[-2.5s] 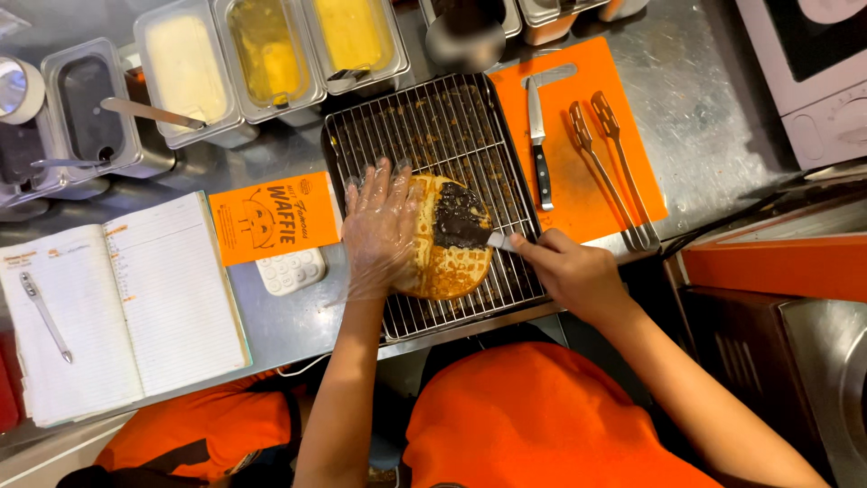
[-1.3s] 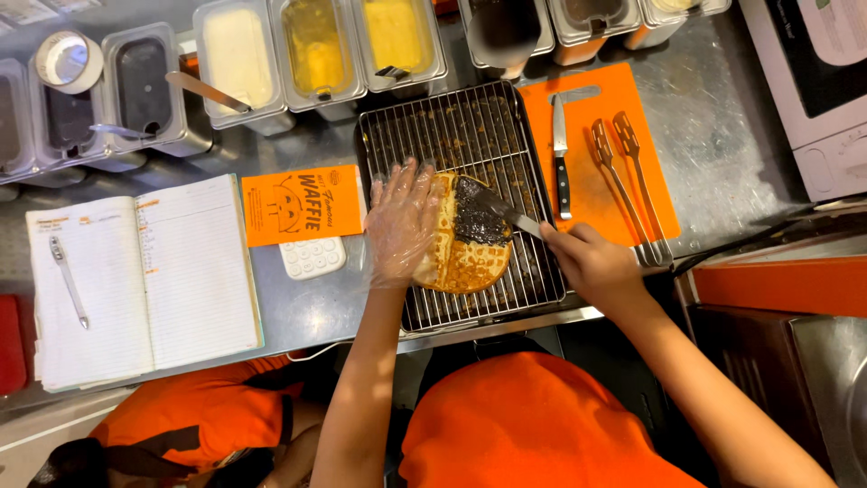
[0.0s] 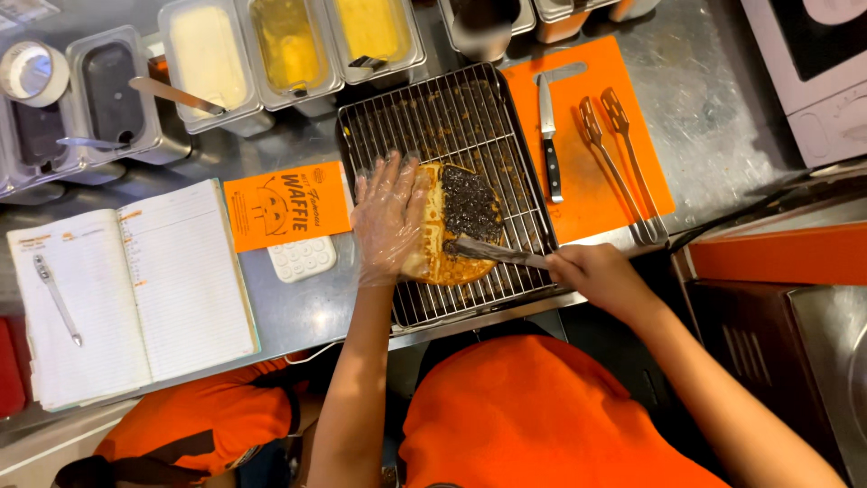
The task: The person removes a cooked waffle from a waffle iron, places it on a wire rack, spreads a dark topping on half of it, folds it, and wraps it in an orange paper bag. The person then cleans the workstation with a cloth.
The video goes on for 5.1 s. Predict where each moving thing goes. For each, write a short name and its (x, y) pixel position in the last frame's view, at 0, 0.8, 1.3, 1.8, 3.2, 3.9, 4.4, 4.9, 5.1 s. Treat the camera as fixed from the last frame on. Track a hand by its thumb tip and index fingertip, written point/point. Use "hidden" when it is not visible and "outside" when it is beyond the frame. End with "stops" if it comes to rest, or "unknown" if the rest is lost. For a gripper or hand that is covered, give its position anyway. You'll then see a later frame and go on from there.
round waffle: (447, 224) (447, 222) (449, 220) (448, 218) (429, 139) (435, 157) stops
metal spreading spatula: (512, 255) (529, 246) (505, 275) (566, 163) (517, 106) (495, 215) (515, 220) (500, 215) (518, 190)
left hand: (423, 190)/(412, 160) (421, 183)/(410, 154) (423, 185)/(412, 157) (443, 288)/(417, 182) (416, 175)/(395, 136) (411, 181)/(387, 143) stops
right hand: (550, 262)/(558, 275) (576, 262)/(578, 269) (555, 295)/(536, 274) (614, 197)/(609, 179) (573, 114)/(563, 121) (533, 231)/(522, 216) (552, 253)/(543, 232) (539, 243)/(527, 218) (551, 222)/(544, 204)

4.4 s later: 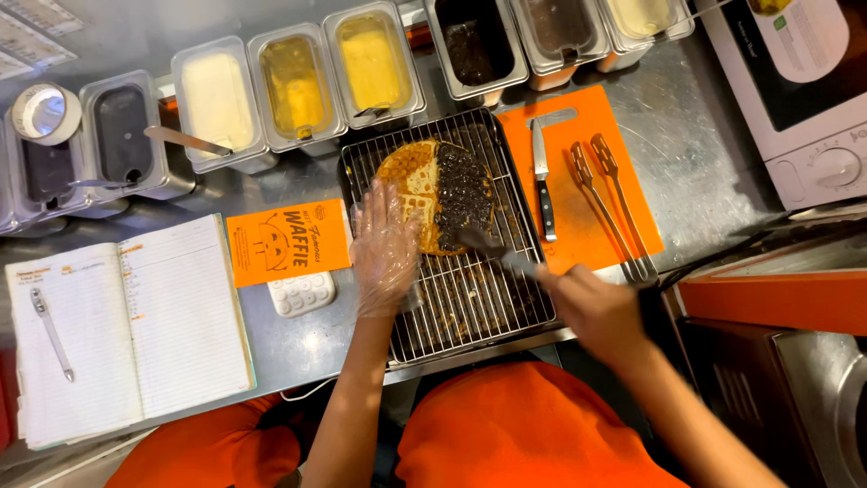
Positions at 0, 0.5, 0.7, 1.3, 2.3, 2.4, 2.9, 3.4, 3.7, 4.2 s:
round waffle: (433, 198) (435, 195) (434, 192) (434, 195) (435, 194) (436, 199) (429, 197) (438, 195) (465, 170) (469, 194)
metal spreading spatula: (512, 259) (497, 253) (515, 230) (531, 228) (486, 261) (510, 261) (513, 236) (529, 233) (518, 213) (555, 104)
left hand: (414, 220)/(389, 185) (414, 219)/(390, 182) (413, 219)/(390, 182) (410, 221)/(389, 182) (410, 220)/(390, 182) (409, 221)/(391, 182) (409, 218)/(374, 181) (415, 205)/(386, 193) (503, 222)/(473, 172) (465, 238)/(491, 178)
right hand: (548, 291)/(539, 271) (535, 281)/(524, 258) (547, 261)/(539, 244) (561, 249)/(558, 237) (522, 287)/(513, 267) (548, 286)/(539, 267) (541, 263)/(532, 241) (561, 267)/(556, 243) (550, 245)/(544, 221) (585, 144)/(583, 123)

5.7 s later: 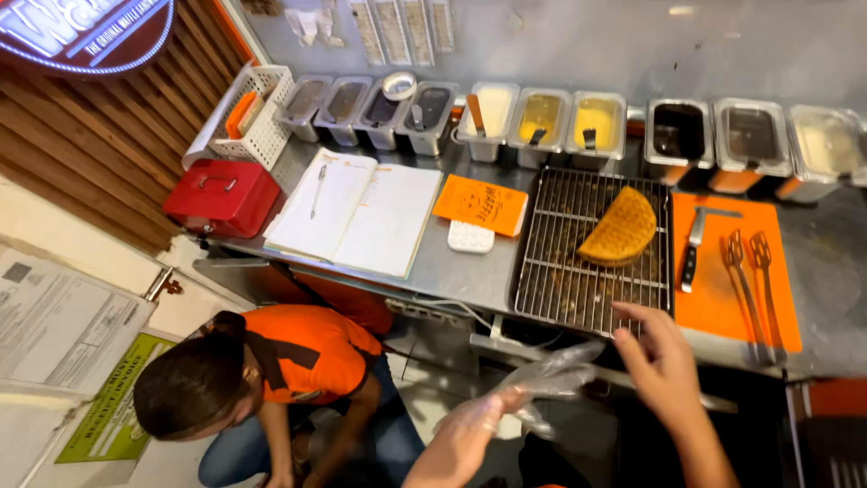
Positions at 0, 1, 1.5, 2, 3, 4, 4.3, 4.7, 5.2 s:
orange paper waffle bag: (481, 205) (481, 205) (481, 205) (481, 205) (460, 203) (521, 266) (525, 255) (552, 262) (432, 321)
slotted metal tongs: (753, 291) (753, 291) (753, 291) (737, 273) (586, 260) (567, 351) (583, 340) (562, 350) (536, 362)
left hand: (491, 399)/(511, 393) (563, 404)/(563, 383) (569, 390)/(571, 373) (496, 203)/(487, 198) (435, 201)/(421, 196) (505, 267)/(501, 240) (491, 244)/(445, 187) (505, 254)/(526, 214) (423, 329)/(391, 305)
right hand: (619, 335)/(619, 307) (595, 393)/(600, 397) (570, 392)/(570, 376) (720, 309)/(759, 284) (611, 295)/(595, 288) (573, 336)/(560, 332) (597, 355)/(582, 337) (595, 362)/(575, 337) (526, 344)/(515, 354)

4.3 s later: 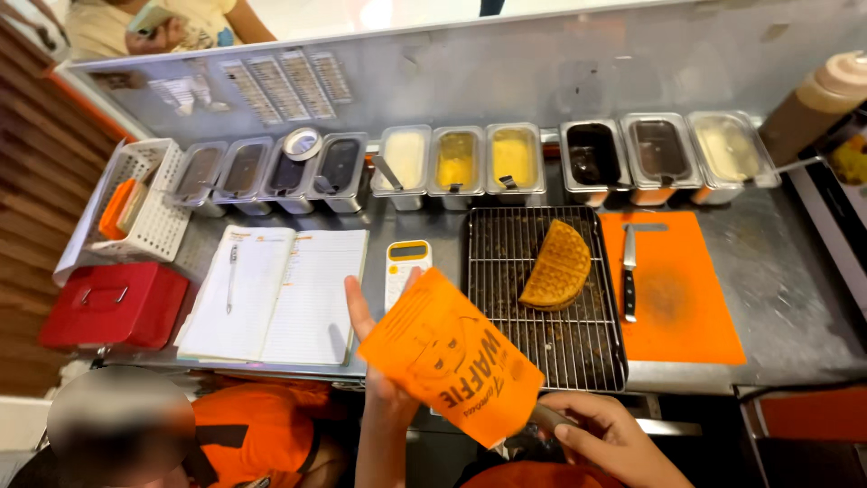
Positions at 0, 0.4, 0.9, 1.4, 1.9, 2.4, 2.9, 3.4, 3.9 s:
round waffle: (558, 266) (558, 266) (558, 266) (558, 266) (558, 266) (522, 244) (523, 237) (484, 302) (477, 335)
orange paper waffle bag: (451, 358) (480, 372) (368, 461) outside (326, 427) (357, 393) (338, 411) (315, 359) (344, 341)
slotted metal tongs: (542, 415) (527, 427) (509, 442) (489, 375) (636, 336) (530, 294) (590, 289) (529, 325) (503, 365)
left hand: (403, 369)/(347, 284) (420, 383)/(443, 310) outside/(306, 452) outside (281, 440)/(274, 417) (313, 397)/(308, 373) (277, 419)/(285, 388) (244, 381)/(251, 345) (267, 354)/(284, 308)
right hand: (560, 429)/(541, 407) (559, 441)/(533, 410) (484, 428)/(474, 441) (507, 369)/(498, 374) (662, 337)/(685, 364) (547, 302)/(548, 320) (605, 289)/(611, 317) (557, 326)/(564, 345) (539, 364)/(544, 385)

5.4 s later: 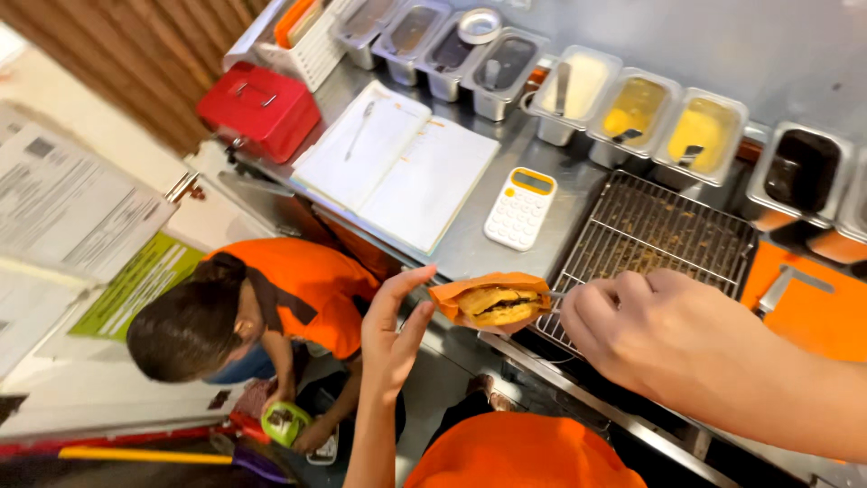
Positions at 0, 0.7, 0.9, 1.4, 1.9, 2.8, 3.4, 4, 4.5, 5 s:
round waffle: (499, 304) (649, 261) (660, 266) (604, 211) hidden hidden hidden hidden hidden hidden
orange paper waffle bag: (481, 298) (618, 271) (638, 282) (599, 237) (425, 40) outside hidden hidden hidden hidden
slotted metal tongs: (558, 297) (675, 272) (667, 275) (683, 213) (635, 241) (660, 255) stops
clear plastic container lid: hidden (849, 80) (849, 80) (849, 80) (849, 80) (849, 80) (849, 80) (849, 80) outside outside
left hand: (431, 307)/(428, 281) (576, 250)/(582, 247) (599, 256)/(606, 252) (590, 258)/(588, 233) (440, 51)/(416, 25) outside unknown
right hand: (624, 337)/(602, 302) (741, 268)/(746, 256) (733, 268)/(733, 267) (780, 225)/(798, 194) (657, 257)/(674, 239) (572, 258)/(586, 234) (576, 269)/(584, 248) (624, 311)/(629, 287) (684, 402)/(677, 383) (720, 406)/(716, 380)

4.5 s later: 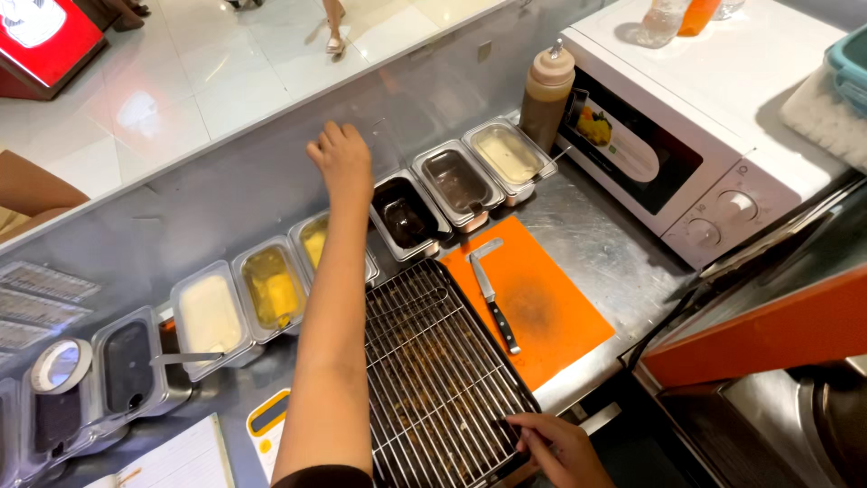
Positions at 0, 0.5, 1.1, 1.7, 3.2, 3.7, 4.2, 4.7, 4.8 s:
clear plastic container lid: (370, 138) (408, 201) (412, 210) (413, 214) (410, 204) stops
left hand: (351, 145)/(350, 138) (392, 207)/(392, 200) (444, 253)/(434, 238) (429, 262)/(429, 236) (476, 221)/(467, 200) (481, 220)/(474, 209) (533, 174)/(515, 161) (527, 185)/(517, 166) (527, 186)/(519, 166)
right hand: (527, 431)/(510, 420) (539, 419)/(519, 406) (521, 443)/(501, 434) (542, 437)/(521, 428) (543, 428)/(526, 417) (550, 426)/(536, 416) (562, 422)/(548, 410) (571, 422)/(559, 408) (571, 420)/(558, 406)

